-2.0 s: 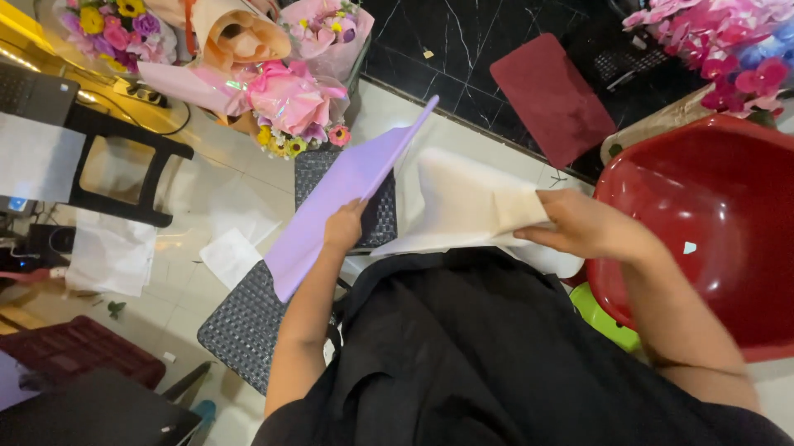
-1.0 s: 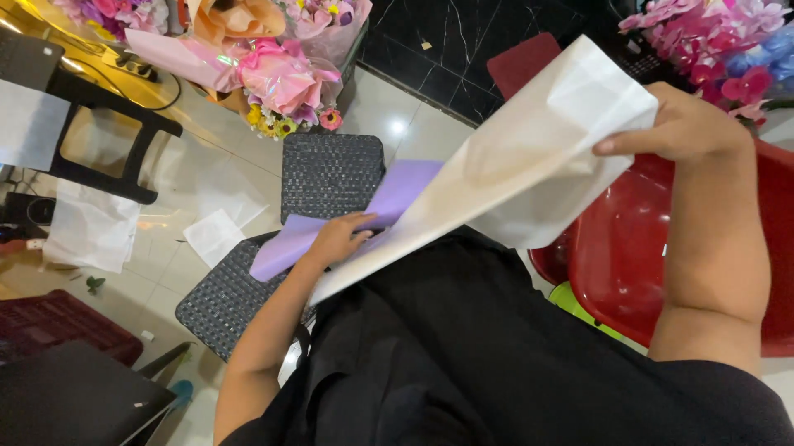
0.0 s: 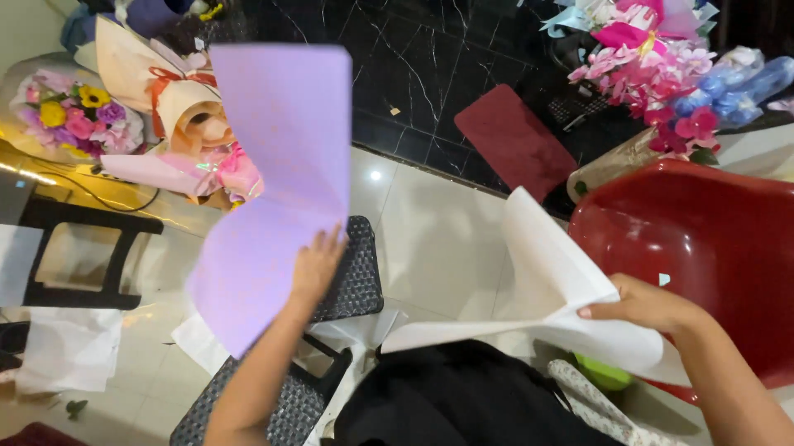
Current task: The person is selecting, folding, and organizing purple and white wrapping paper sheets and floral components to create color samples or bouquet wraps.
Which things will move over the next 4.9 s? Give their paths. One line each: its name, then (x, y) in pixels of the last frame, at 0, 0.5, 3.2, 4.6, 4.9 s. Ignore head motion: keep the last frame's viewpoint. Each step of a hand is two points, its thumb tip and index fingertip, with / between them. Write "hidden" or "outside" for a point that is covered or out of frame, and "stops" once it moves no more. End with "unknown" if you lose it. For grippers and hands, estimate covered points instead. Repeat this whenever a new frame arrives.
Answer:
purple wrapping paper: (279, 204) (311, 263) (279, 228) hidden (285, 238)
white wrapping paper: (552, 291) (514, 285) (360, 246) (337, 264) (354, 258)
left hand: (321, 258)/(344, 235) (349, 307)/(361, 288) (238, 376)/(228, 344) (294, 346)/(284, 360) (305, 336)/(302, 343)
right hand: (582, 316)/(575, 312) (547, 323)/(540, 315) (502, 174)/(481, 160) (419, 219)/(423, 212) (446, 207)/(445, 203)

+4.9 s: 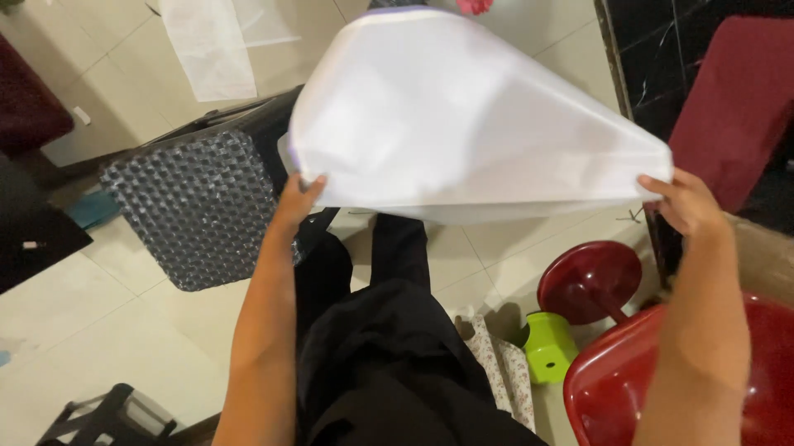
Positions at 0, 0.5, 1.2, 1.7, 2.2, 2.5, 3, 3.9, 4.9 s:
purple wrapping paper: (397, 11) (340, 101) hidden hidden hidden outside outside outside outside
white wrapping paper: (459, 130) (518, 175) (245, 375) outside outside outside outside outside outside
left hand: (323, 176)/(313, 173) (307, 206)/(310, 201) outside outside outside outside outside outside outside
right hand: (639, 179)/(639, 167) (772, 184)/(778, 161) (413, 238)/(445, 157) (164, 347)/(180, 286) (16, 341)/(41, 316) outside outside outside outside

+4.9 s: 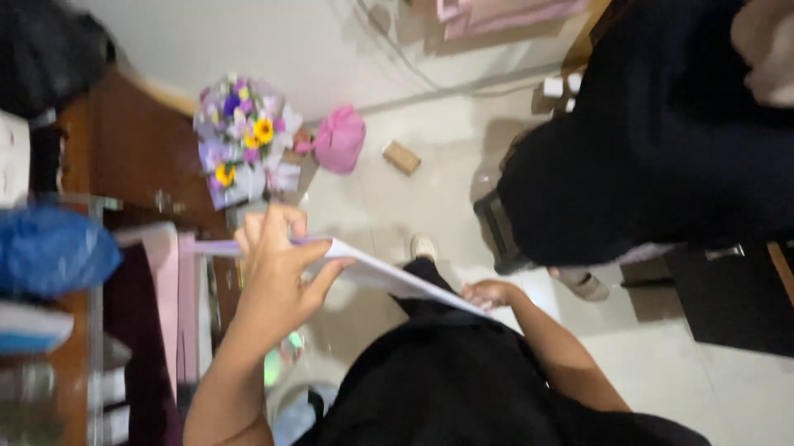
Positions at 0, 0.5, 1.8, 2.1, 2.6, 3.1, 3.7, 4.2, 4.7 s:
purple wrapping paper: (223, 248) hidden outside outside outside outside outside outside (252, 161)
white wrapping paper: (385, 275) (319, 145) (375, 17) (375, 18) (374, 19) (374, 3) outside outside (336, 121)
left hand: (349, 262)/(328, 263) (277, 72)/(260, 73) outside outside/(362, 6) (335, 7)/(348, 10) outside outside outside unknown
right hand: (464, 288)/(464, 296) (453, 223)/(464, 227) (450, 183)/(465, 190) outside (384, 4)/outside outside outside (353, 55)/(361, 83) (358, 60)/(350, 69)

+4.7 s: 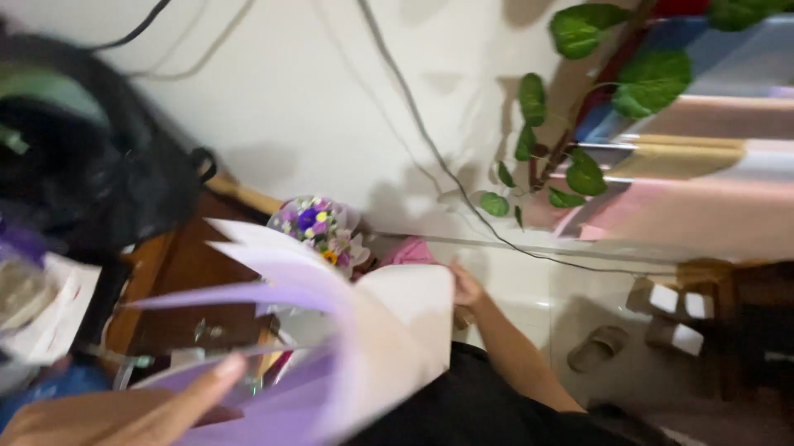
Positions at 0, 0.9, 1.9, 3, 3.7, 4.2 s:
purple wrapping paper: (292, 359) (576, 221) (727, 208) (732, 217) hidden hidden
white wrapping paper: (397, 328) (543, 274) (716, 255) (736, 261) (776, 242) (786, 245)
right hand: (445, 267)/(433, 271) (745, 393)/(756, 384) outside outside outside outside

